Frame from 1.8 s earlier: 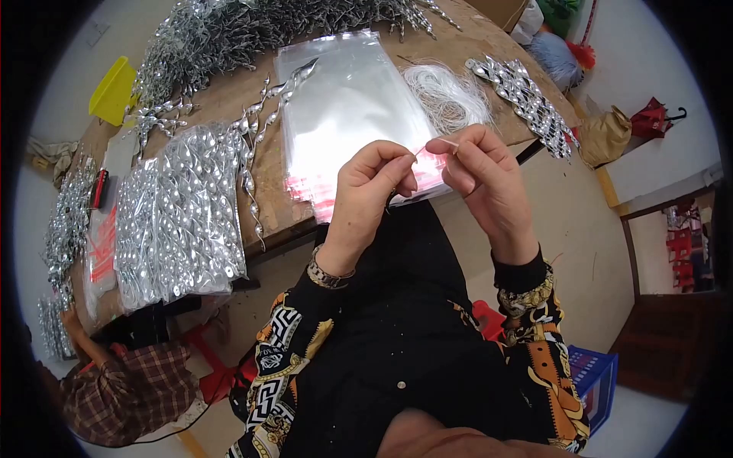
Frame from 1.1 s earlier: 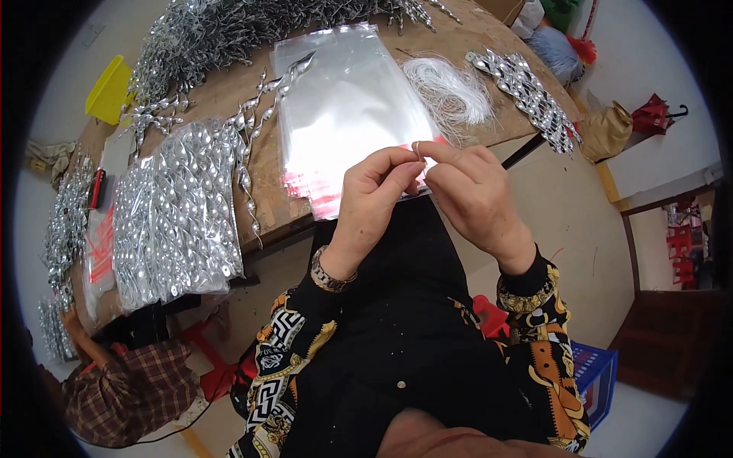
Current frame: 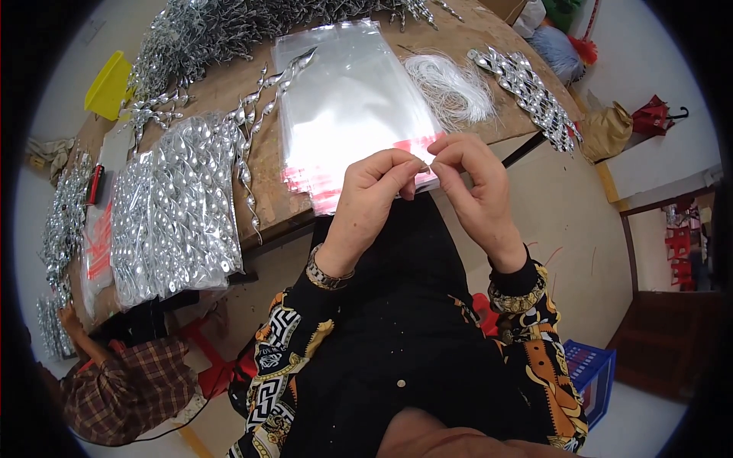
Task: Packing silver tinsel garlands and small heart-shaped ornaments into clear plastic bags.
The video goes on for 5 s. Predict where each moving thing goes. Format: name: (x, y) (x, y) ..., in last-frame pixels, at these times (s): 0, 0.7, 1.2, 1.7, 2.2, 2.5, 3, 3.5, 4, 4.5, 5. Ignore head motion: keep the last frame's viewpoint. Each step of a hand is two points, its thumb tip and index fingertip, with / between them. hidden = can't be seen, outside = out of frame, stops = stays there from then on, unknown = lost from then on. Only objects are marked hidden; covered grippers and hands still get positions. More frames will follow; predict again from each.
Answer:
left hand: (411, 165)/(424, 169) (423, 174)/(431, 179) (419, 167)/(427, 171) (420, 168)/(429, 169) (420, 173)/(426, 172) (418, 169)/(427, 173) stops
right hand: (441, 169)/(441, 165) (442, 164)/(438, 160) (442, 171)/(441, 165) (443, 164)/(441, 160) (442, 167)/(442, 162) (440, 165)/(440, 162) (441, 163)/(439, 161) (442, 161)/(436, 159) (445, 158)/(437, 156) (447, 156)/(439, 145) (441, 158)/(436, 156)

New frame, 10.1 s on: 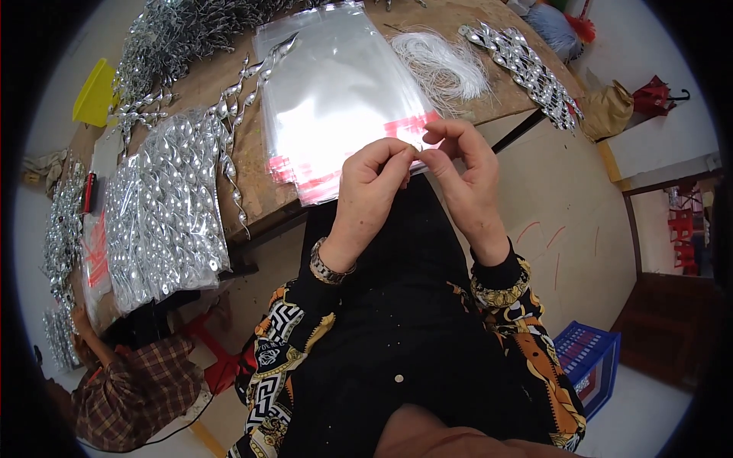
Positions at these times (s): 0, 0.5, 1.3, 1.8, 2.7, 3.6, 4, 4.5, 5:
right hand: (431, 148)/(431, 133) (432, 145)/(431, 143) (427, 148)/(422, 133) (426, 149)/(424, 147) (444, 135)/(436, 137) (441, 142)/(433, 135) (442, 149)/(435, 145) (439, 145)/(432, 141) (435, 148)/(432, 138)

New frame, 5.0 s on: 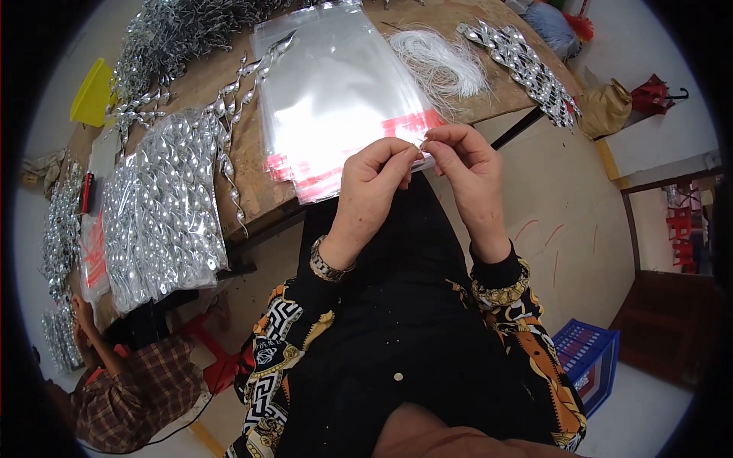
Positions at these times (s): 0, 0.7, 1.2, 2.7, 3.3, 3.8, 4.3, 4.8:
thin white string: (421, 144) (422, 147) (422, 148) (427, 159) (429, 158) (421, 151) (417, 146) (416, 145)
right hand: (433, 146)/(430, 135) (436, 150)/(433, 141) (435, 150)/(434, 142) (440, 158)/(442, 151) (439, 156)/(440, 149) (445, 151)/(440, 129) (441, 157)/(433, 138) (434, 159)/(426, 143)

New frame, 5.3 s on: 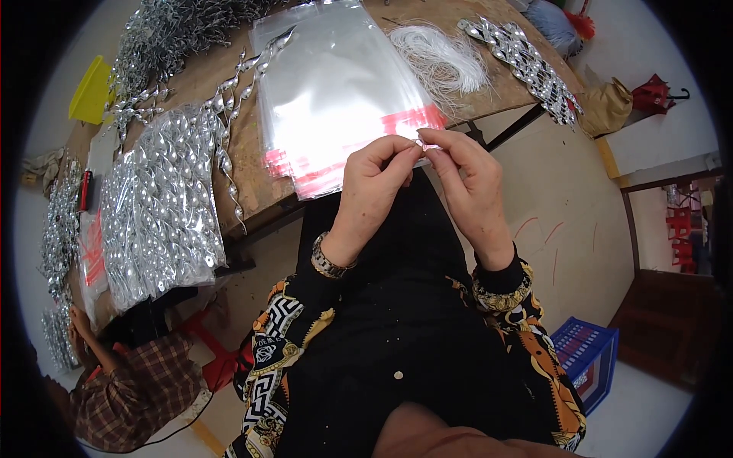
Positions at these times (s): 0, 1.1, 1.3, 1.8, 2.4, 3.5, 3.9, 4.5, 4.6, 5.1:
thin white string: (420, 143) (424, 148) (432, 149) (443, 142) (467, 139) (473, 133) (462, 142) (438, 148) (441, 147) (458, 132)
right hand: (436, 150)/(427, 134) (434, 145)/(428, 140) (440, 136)/(433, 136) (462, 119)/(454, 125) (525, 93)/(518, 97) (533, 79)/(529, 83) (493, 94)/(489, 99) (462, 140)/(460, 132) (463, 136)/(465, 132) (498, 102)/(496, 107)

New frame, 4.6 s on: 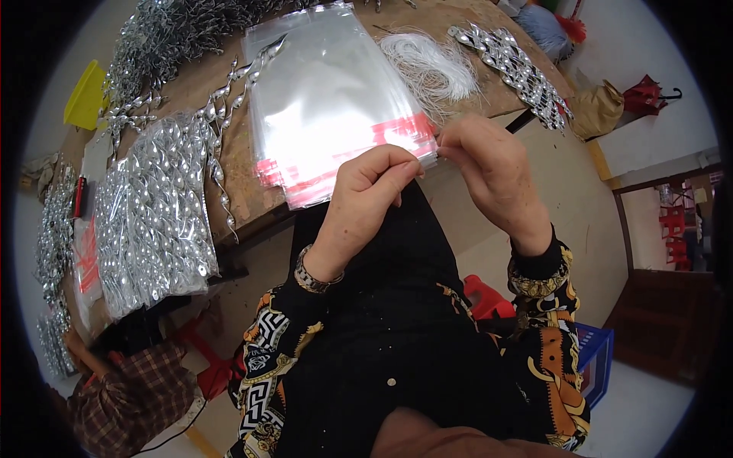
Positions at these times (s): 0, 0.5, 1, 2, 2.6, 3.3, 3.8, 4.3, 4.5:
thin white string: (429, 156) (447, 141) (435, 156) (437, 156) (437, 150) (435, 158) (426, 162) (438, 151) (443, 148)
right hand: (452, 145)/(453, 140) (486, 109)/(485, 114) (456, 140)/(453, 144) (461, 143)/(459, 143) (466, 133)/(457, 123) (461, 147)/(448, 135) (444, 160)/(433, 154) (466, 138)/(467, 142) (476, 131)/(476, 135)

